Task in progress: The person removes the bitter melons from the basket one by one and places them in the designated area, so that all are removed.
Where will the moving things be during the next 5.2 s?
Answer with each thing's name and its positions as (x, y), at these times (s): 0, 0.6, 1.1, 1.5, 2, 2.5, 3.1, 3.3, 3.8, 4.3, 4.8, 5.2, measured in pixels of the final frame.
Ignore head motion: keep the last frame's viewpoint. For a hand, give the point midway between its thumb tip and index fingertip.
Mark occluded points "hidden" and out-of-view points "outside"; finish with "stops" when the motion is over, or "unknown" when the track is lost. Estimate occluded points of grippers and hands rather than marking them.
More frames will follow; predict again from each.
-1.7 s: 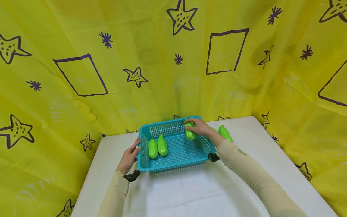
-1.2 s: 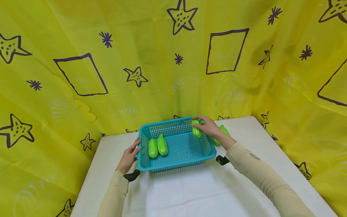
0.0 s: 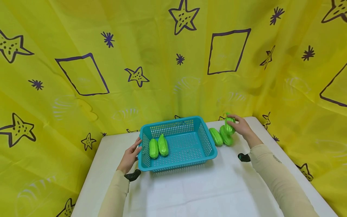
green bitter melon: (230, 125) (234, 130) (236, 133) (235, 134) (234, 133) (238, 134) (235, 136) stops
right hand: (230, 119) (233, 124) (234, 128) (234, 128) (233, 127) (236, 128) (234, 130) (234, 130) (233, 130) (235, 117) (229, 111) (218, 111)

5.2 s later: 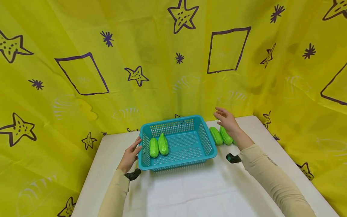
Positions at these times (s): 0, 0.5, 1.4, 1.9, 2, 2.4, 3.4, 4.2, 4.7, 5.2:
green bitter melon: (163, 145) (163, 145) (163, 145) (163, 145) (163, 145) (163, 145) (163, 145) (171, 144) stops
right hand: (218, 111) (204, 119) (183, 121) (173, 126) (171, 127) (166, 130) (162, 142) (169, 140) stops

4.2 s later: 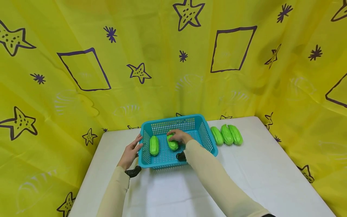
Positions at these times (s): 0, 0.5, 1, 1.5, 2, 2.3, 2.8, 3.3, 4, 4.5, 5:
green bitter melon: (172, 142) (173, 141) (174, 142) (174, 137) (175, 133) (176, 133) (185, 135) (198, 138) (219, 146) (228, 152) (228, 159)
right hand: (170, 138) (170, 137) (172, 138) (172, 133) (173, 128) (176, 128) (185, 130) (199, 133) (220, 141) (230, 147) (227, 155)

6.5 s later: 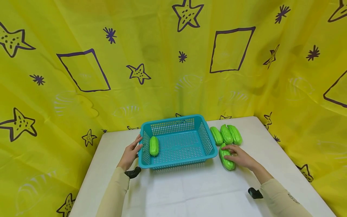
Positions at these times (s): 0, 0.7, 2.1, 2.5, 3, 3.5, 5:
right hand: (226, 154) (226, 152) (225, 123) (221, 122) (218, 121) (212, 119) (183, 117)

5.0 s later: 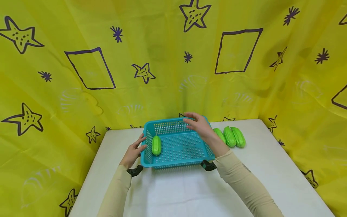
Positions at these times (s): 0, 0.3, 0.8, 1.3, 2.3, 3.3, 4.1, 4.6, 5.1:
green bitter melon: (156, 145) (156, 145) (156, 145) (156, 145) (156, 145) (159, 145) (170, 143) (175, 139) (178, 134)
right hand: (187, 117) (173, 116) (166, 121) (163, 123) (156, 138) (156, 142) (167, 139) (172, 134) (175, 129)

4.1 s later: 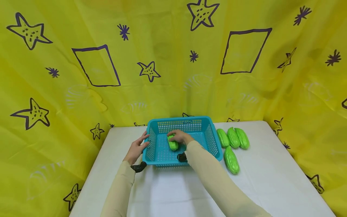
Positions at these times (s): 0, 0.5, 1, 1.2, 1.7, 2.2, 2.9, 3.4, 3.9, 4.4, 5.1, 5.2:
green bitter melon: (173, 142) (178, 138) (182, 133) (184, 133) (195, 131) (204, 132) (217, 138) (230, 141) (236, 145) (245, 155) (244, 162) (244, 162)
right hand: (170, 138) (175, 134) (178, 129) (181, 128) (193, 127) (203, 127) (218, 131) (231, 133) (238, 139) (244, 149) (243, 155) (243, 155)

